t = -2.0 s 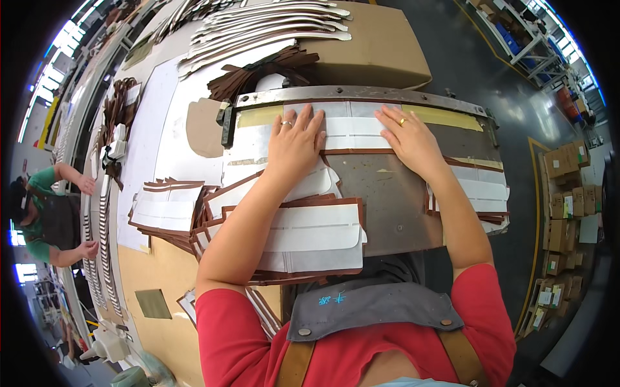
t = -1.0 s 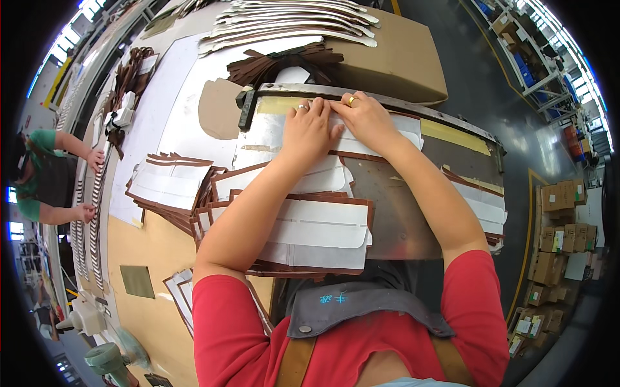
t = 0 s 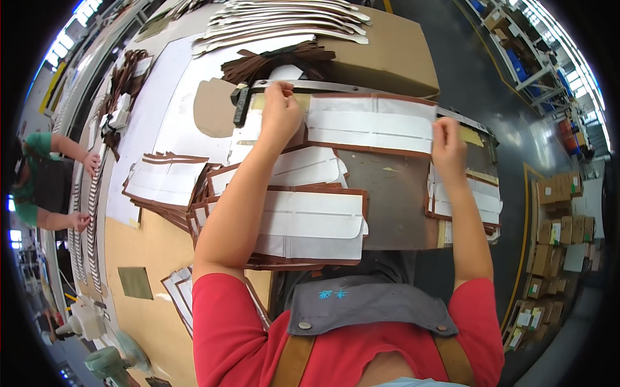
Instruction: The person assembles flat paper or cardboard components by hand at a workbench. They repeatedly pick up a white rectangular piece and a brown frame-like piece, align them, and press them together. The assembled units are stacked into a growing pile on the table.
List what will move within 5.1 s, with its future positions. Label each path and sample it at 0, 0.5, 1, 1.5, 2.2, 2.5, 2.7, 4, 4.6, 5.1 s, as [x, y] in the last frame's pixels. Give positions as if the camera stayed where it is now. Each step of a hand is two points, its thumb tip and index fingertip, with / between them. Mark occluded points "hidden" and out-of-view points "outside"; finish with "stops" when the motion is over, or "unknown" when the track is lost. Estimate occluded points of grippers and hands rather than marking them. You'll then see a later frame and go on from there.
white panel with brown edging: [371, 123] [478, 195] stops
white panel with brown edging: [283, 170] [283, 170] [288, 171] [305, 157] [352, 126] [357, 123] [356, 124] [358, 140] [369, 154] [368, 85]
left hand: [291, 96]/[289, 87] [306, 92]/[303, 81] [313, 90]/[313, 77] [316, 95]/[317, 81] [317, 129]/[320, 108] [320, 124]/[324, 104] [320, 127]/[326, 106] [317, 113]/[307, 93] [334, 111]/[323, 79] [333, 111]/[334, 86]
right hand: [436, 125]/[438, 128] [500, 161]/[499, 154] [327, 141]/[325, 135] [346, 116]/[343, 115] [395, 129]/[393, 117] [398, 128]/[397, 115] [398, 130]/[396, 117] [380, 131]/[387, 123] [332, 94]/[335, 95] [421, 115]/[419, 125]

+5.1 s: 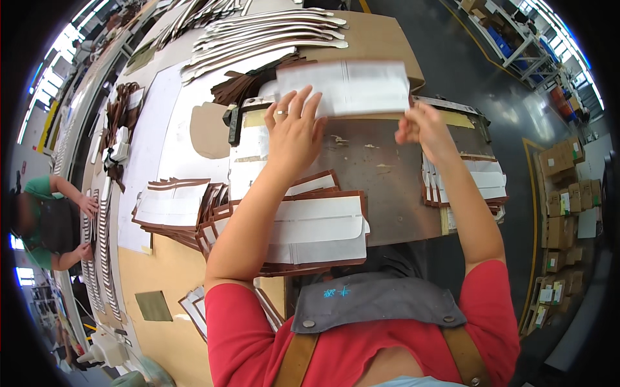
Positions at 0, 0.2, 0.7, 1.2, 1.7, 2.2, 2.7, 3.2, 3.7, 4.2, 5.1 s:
white panel with brown edging: [345, 89] [345, 124] [346, 128] [348, 131] [346, 129] [344, 128] [345, 132] [350, 131] [464, 169] [472, 178] [472, 178]
white panel with brown edging: [291, 230] [291, 230] [291, 230] [291, 230] [291, 230] [291, 230] [291, 230] [291, 230] [291, 230] [309, 198] [316, 155]
stack of white brown-edged panels: [280, 243] [280, 243] [280, 243] [280, 243] [280, 243] [280, 243] [280, 243] [280, 243] [280, 243] [292, 218] [280, 215]
left hand: [320, 118]/[318, 95] [319, 140]/[317, 123] [321, 140]/[321, 118] [324, 140]/[323, 119] [326, 142]/[323, 119] [321, 131]/[302, 109] [319, 129]/[303, 109] [299, 118]/[288, 106] [345, 184]/[345, 172] [368, 115]/[363, 97] [321, 275]/[319, 254]
right hand: [406, 109]/[405, 119] [409, 139]/[420, 150] [377, 131]/[370, 116] [377, 132]/[373, 118] [328, 115]/[320, 105] [324, 114]/[313, 105] [363, 113]/[359, 106] [406, 123]/[415, 130] [513, 157]/[511, 155] [366, 171]/[365, 158] [368, 115]/[371, 117]

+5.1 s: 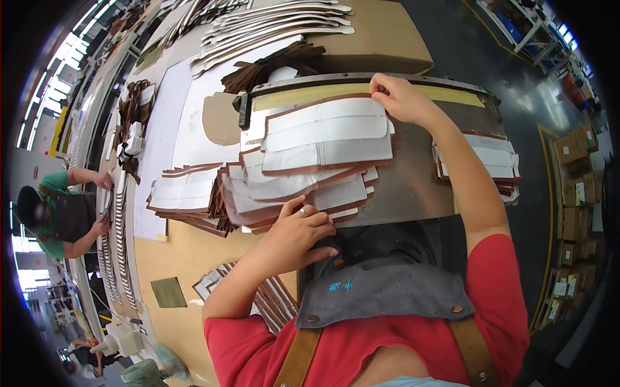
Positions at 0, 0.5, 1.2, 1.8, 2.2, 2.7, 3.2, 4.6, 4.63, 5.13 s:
white panel with brown edging: [325, 134] [344, 118] [352, 109] [349, 110] [349, 110] [349, 114] [353, 114] [353, 117] [353, 117] [351, 87]
white panel with brown edging: [305, 184] [325, 167] [347, 175] stops
left hand: [332, 254]/[330, 233] [343, 193]/[340, 168] [326, 144]/[319, 134] [322, 116]/[315, 95] [324, 114]/[318, 94] [321, 118]/[318, 99] [316, 110]/[306, 92] [311, 97]/[306, 82] [312, 97]/[307, 83] [311, 92]/[297, 72]
right hand: [376, 95]/[379, 96] [389, 81]/[390, 81] [389, 74]/[388, 73] [394, 105]/[391, 92] [395, 107]/[392, 93] [395, 113]/[391, 98] [386, 101]/[377, 88] [313, 79]/[316, 78] [313, 80]/[317, 78] [343, 47]/[346, 46]

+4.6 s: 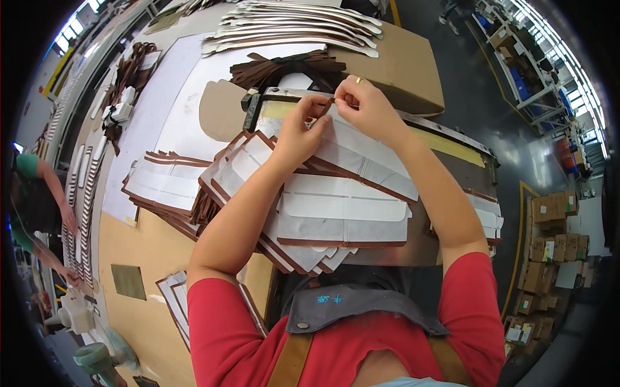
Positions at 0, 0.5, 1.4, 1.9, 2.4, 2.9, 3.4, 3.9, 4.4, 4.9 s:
white panel with brown edging: [366, 153] [378, 127] [357, 140] [361, 139] [366, 139] [362, 139] [365, 140] stops
left hand: [328, 118]/[327, 102] [330, 113]/[322, 88] [330, 143]/[335, 124] [336, 145]/[339, 128] [341, 146]/[342, 136] [333, 143]/[336, 121] [334, 141]/[338, 120] [336, 145]/[338, 126] [331, 141]/[336, 120] [327, 131]/[319, 109]
right hand: [335, 102]/[339, 100] [381, 80]/[383, 78] [392, 148]/[389, 133] [376, 129]/[370, 114] [391, 81]/[392, 82] [400, 153]/[399, 138] [399, 153]/[401, 137] [401, 156]/[401, 139] [341, 120]/[335, 110] [376, 128]/[372, 120]

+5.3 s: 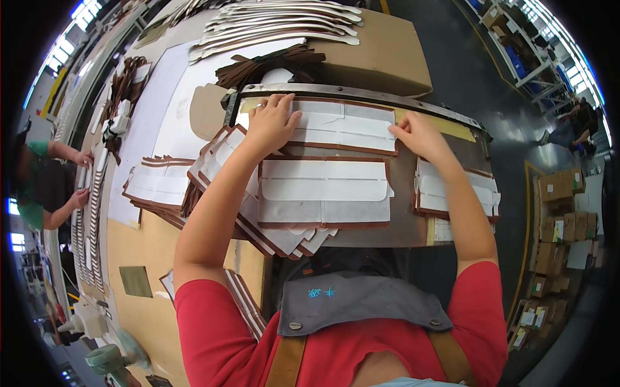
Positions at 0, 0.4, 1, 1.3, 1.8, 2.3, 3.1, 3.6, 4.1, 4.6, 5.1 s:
white panel with brown edging: [341, 126] [392, 132] [460, 195] stops
white panel with brown edging: [325, 192] [325, 192] [325, 192] [325, 192] [325, 190] [337, 124] [340, 125] [340, 128] [336, 128] [339, 134] [340, 144]
left hand: [298, 114]/[292, 96] [311, 141]/[312, 123] [423, 213]/[434, 197] [424, 217]/[434, 200] [337, 212]/[340, 200] [289, 131]/[288, 116] [304, 123]/[306, 103] [305, 126]/[307, 109] [297, 115]/[291, 96] [299, 116]/[295, 98] [307, 109]/[297, 84]
right hand: [397, 124]/[405, 128] [456, 137]/[457, 139] [511, 144]/[512, 142] [507, 141]/[507, 140] [368, 159]/[370, 149] [382, 98]/[386, 98] [384, 129]/[383, 113] [386, 134]/[385, 119] [353, 111]/[346, 96] [359, 120]/[360, 110] [305, 101]/[309, 101]

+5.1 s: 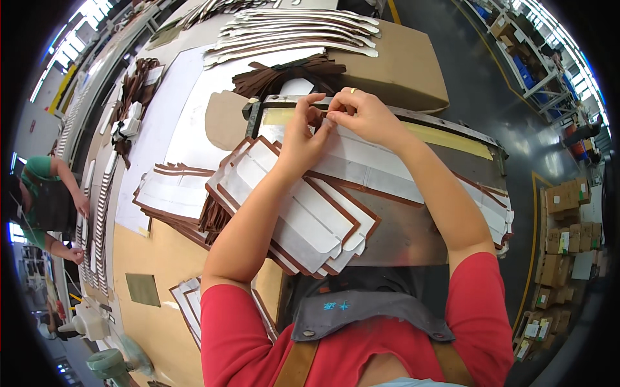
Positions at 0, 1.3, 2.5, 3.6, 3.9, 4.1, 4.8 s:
white panel with brown edging: [368, 163] [370, 141] [368, 141] [371, 140] [461, 182] [431, 212] [396, 228]
left hand: [333, 123]/[324, 97] [337, 148]/[336, 129] [340, 147]/[341, 125] [326, 136]/[319, 119] [306, 181]/[307, 164] [345, 190]/[350, 177] [409, 266]/[424, 255]
right hand: [332, 116]/[335, 115] [396, 151]/[392, 134] [348, 124]/[341, 112] [420, 137]/[426, 140] [508, 183]/[510, 188] [472, 237]/[476, 236] [442, 258]/[446, 251]

